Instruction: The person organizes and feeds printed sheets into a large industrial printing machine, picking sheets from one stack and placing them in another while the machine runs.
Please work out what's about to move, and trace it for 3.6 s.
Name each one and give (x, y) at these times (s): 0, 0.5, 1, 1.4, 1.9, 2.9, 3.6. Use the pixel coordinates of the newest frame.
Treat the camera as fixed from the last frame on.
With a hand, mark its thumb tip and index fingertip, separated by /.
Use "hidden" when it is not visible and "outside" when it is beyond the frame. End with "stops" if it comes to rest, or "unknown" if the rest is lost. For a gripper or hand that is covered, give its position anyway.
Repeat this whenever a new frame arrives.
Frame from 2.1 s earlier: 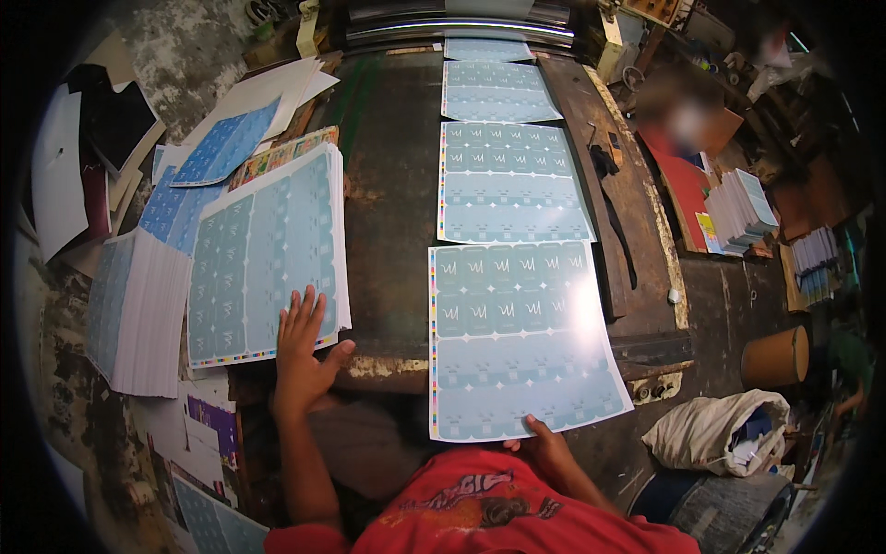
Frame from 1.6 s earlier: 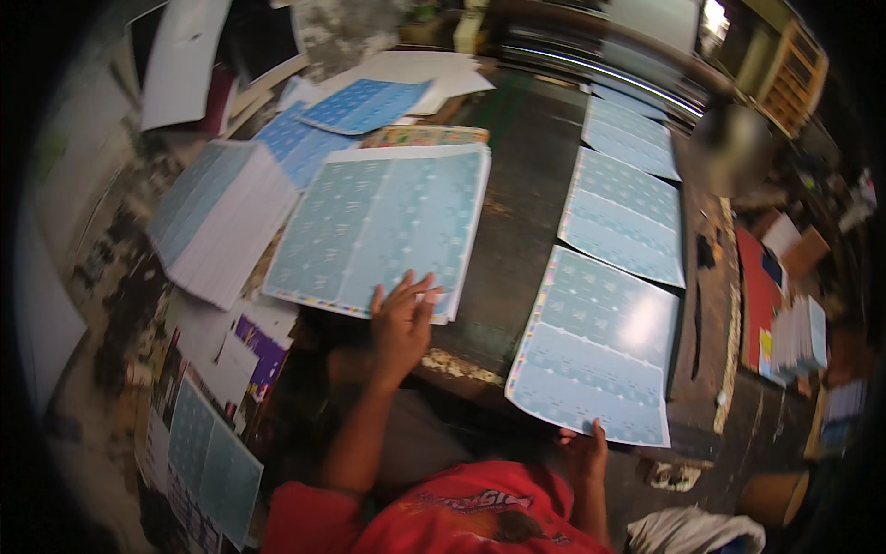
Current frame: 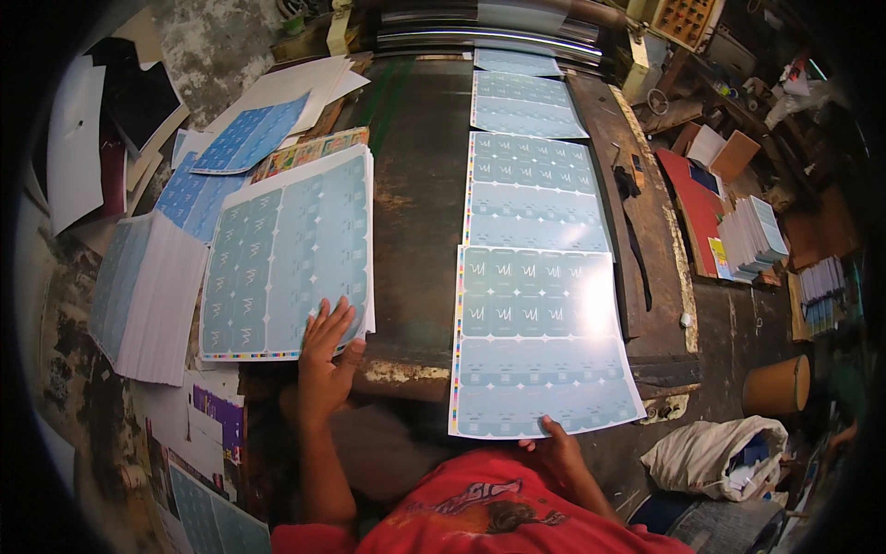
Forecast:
teal printed sheet: (540, 339) (541, 303) (525, 69) stops
teal printed sheet: (287, 258) (285, 259) (283, 256) (473, 300) (538, 344) (617, 154) (617, 154)
teal printed sheet: hidden hidden hidden (284, 260) (284, 260) (291, 249) (528, 322)
left hand: (366, 341)/(352, 309) (351, 325)/(345, 304) (318, 332)/(334, 322) (448, 426)/(449, 410) (388, 355)/(351, 297) (293, 317)/(309, 305) (398, 369)/(375, 332)
right hand: (546, 417)/(530, 419) (556, 380)/(534, 385) (562, 372)/(558, 357) (540, 378)/(524, 364) (542, 417)/(529, 417) (550, 369)/(550, 357) (544, 388)/(532, 385)

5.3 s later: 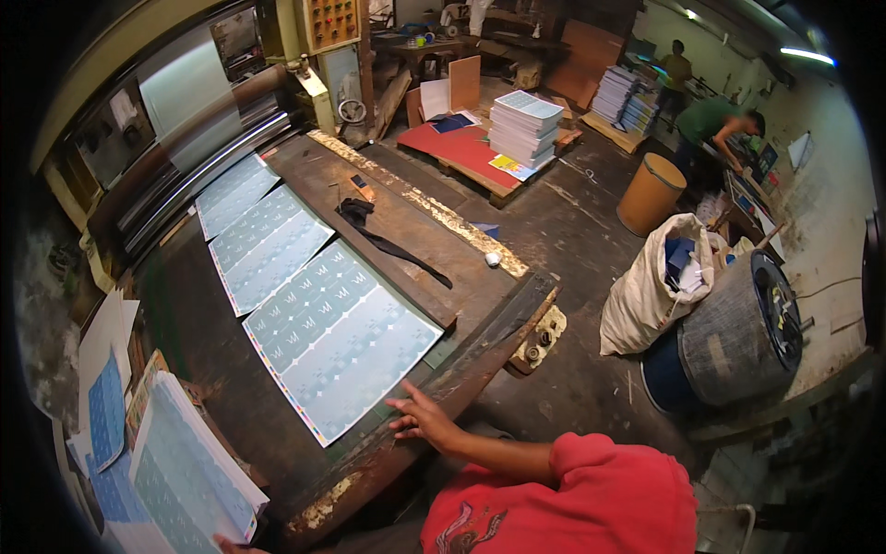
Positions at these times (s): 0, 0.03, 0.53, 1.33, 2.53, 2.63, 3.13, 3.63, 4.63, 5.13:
teal printed sheet: (187, 471) (187, 472) (324, 405) (355, 387) (221, 202) stops
teal printed sheet: hidden hidden hidden hidden (391, 387) (410, 385) (354, 348) (241, 238) stops
teal printed sheet: hidden hidden hidden hidden (221, 448) (250, 419) (371, 454) (362, 435) (392, 401) (397, 397)
left hand: (224, 540)/(226, 531) (218, 545)/(221, 534) (327, 525)/(328, 519) (266, 518)/(252, 510) (304, 514)/(305, 510) (319, 513)/(323, 509) (375, 545)/(385, 535) (365, 522)/(376, 516) (270, 506)/(240, 500) (268, 509)/(237, 503)
right hand: (401, 402)/(399, 387) (400, 404)/(394, 390) (383, 438)/(374, 436) (432, 414)/(426, 430) (434, 430)/(432, 435) (437, 431)/(436, 438) (447, 439)/(440, 444) (437, 404)/(428, 409) (450, 439)/(450, 453) (456, 440)/(453, 457)

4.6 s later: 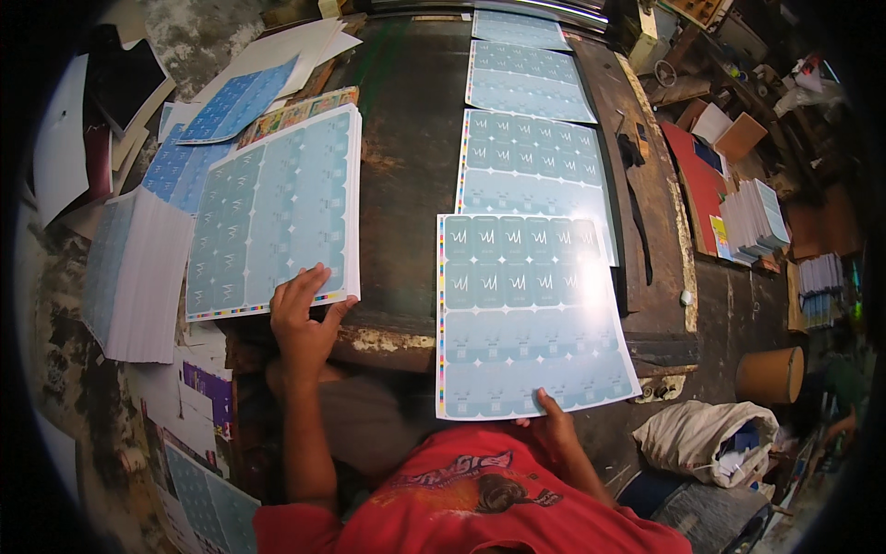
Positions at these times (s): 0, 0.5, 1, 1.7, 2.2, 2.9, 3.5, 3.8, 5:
teal printed sheet: (529, 314) (537, 315) (527, 263) (531, 30) stops
teal printed sheet: (271, 217) (271, 217) (266, 218) (257, 220) (256, 225) (357, 213) (533, 262) (539, 207) (534, 30)
teal printed sheet: hidden hidden hidden hidden hidden hidden (264, 232) (267, 230) (546, 312)
left hand: (350, 302)/(327, 273) (345, 303)/(321, 273) (341, 293)/(319, 274) (305, 277)/(311, 288) (335, 303)/(325, 289) (340, 337)/(344, 328) (336, 309)/(327, 292) (330, 315)/(326, 300) (346, 317)/(330, 289)
right hand: (540, 388)/(522, 396) (544, 394)/(523, 402) (567, 358)/(545, 358) (284, 112)/(287, 108) (392, 173)/(407, 149) (467, 278)/(443, 280) (517, 321)/(499, 332) (533, 260)/(508, 272) (515, 377)/(500, 380)

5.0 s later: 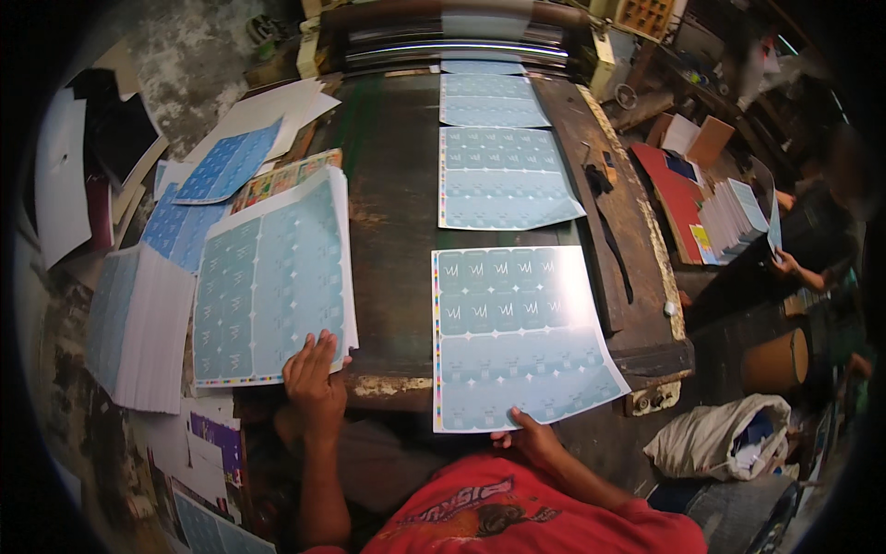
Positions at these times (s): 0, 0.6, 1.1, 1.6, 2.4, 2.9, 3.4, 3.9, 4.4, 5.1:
teal printed sheet: (519, 337) (511, 149) stops
teal printed sheet: (270, 284) (300, 279) (501, 329) (496, 348) (523, 93) stops
bunch of teal printed sheets: hidden hidden (266, 285) (281, 293) (276, 298) (408, 334) (543, 389) (538, 386) (538, 397) (531, 388)
teal printed sheet: hidden hidden hidden hidden hidden hidden hidden hidden (558, 296) (555, 237)
left hand: (349, 365)/(331, 341) (332, 371)/(339, 369) (363, 364)/(336, 351) (324, 341)/(308, 329) (349, 383)/(348, 365) (445, 482)/(464, 470) (458, 501)/(482, 492) (438, 439)/(443, 437) (451, 363)/(451, 358) (459, 284)/(456, 285)
right hand: (513, 408)/(499, 413) (532, 348)/(516, 347) (534, 389)/(523, 394) (541, 432)/(526, 443) (548, 377)/(529, 375) (488, 361)/(472, 346) (570, 439)/(562, 420) (540, 462)/(537, 435) (532, 420)/(540, 404) (524, 455)/(527, 436)

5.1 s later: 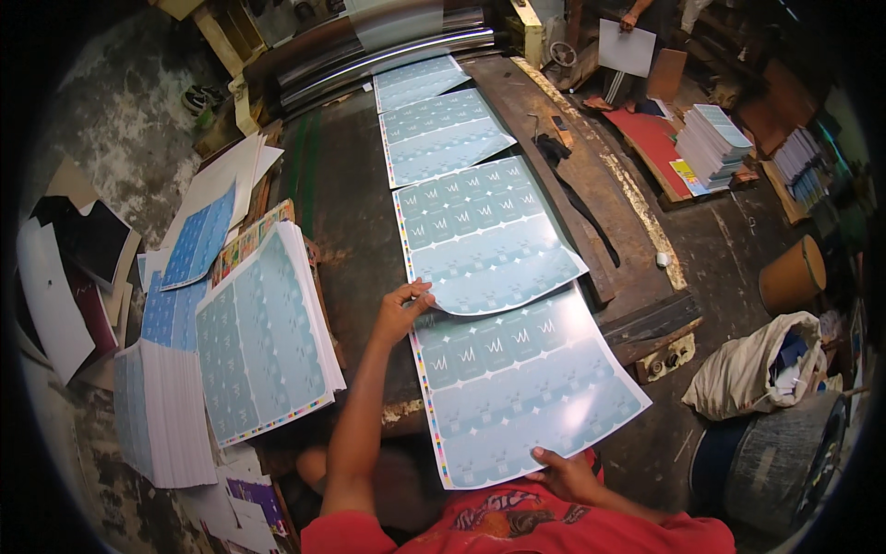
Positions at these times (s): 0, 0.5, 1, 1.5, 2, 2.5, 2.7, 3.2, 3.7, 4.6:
bunch of teal printed sheets: (523, 385) (525, 368) (551, 407) (533, 390) (525, 380) (529, 374) (529, 360) (557, 394) (532, 385) (522, 367)
teal printed sheet: (485, 235) (419, 104) stops
teal printed sheet: hidden hidden (496, 339) (495, 290) (488, 246) (475, 209) stops
teal printed sheet: hidden hidden hidden hidden hidden hidden hidden (414, 445) (486, 301) (402, 132)
left hand: (431, 298)/(430, 298) (501, 435)/(495, 382) (482, 435)/(502, 408) (471, 387)/(492, 362) (454, 334)/(478, 310) (508, 384)/(504, 324) (517, 481)/(535, 421) (506, 417)/(517, 381) (491, 365)/(511, 336) (522, 444)/(536, 381)
right hand: (537, 451)/(539, 430) (541, 451)/(543, 429) (542, 410)/(536, 395) (535, 411)/(537, 401) (532, 431)/(533, 417) (538, 449)/(538, 428) (537, 444)/(536, 421) (534, 404)/(530, 390) (530, 411)/(531, 400) (543, 445)/(542, 425)

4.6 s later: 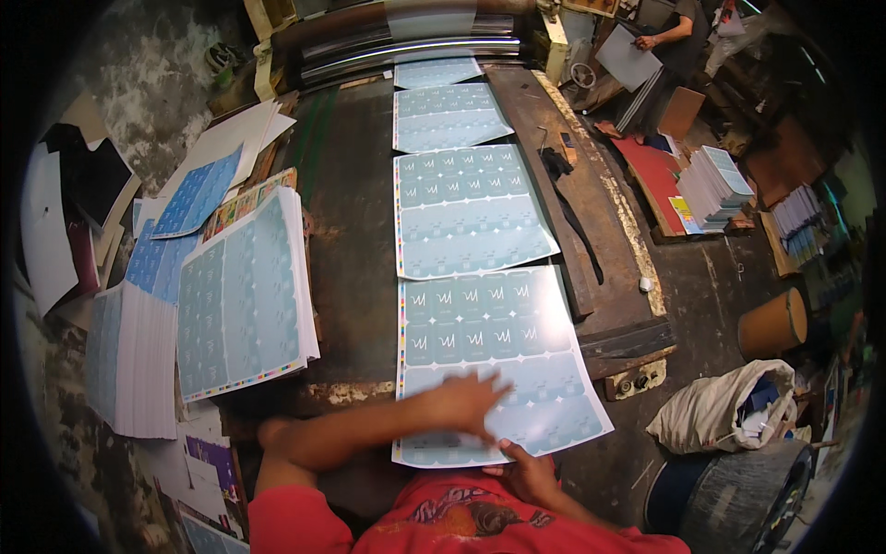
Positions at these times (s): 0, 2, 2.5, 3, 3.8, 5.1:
bunch of teal printed sheets: (496, 363) (494, 362) (530, 408) (508, 393) (499, 370) (492, 335)
teal printed sheet: hidden hidden (492, 329) (481, 282) (477, 228) (477, 228)
left hand: (485, 440)/(507, 381) (483, 463)/(507, 406) (472, 423)/(496, 392) (462, 373)/(490, 350) (493, 471)/(518, 407) (490, 420)/(501, 396)
right hand: (506, 444)/(507, 426) (511, 441)/(508, 425) (505, 419)/(507, 405) (500, 421)/(508, 404) (505, 450)/(509, 427) (520, 364)/(506, 360)

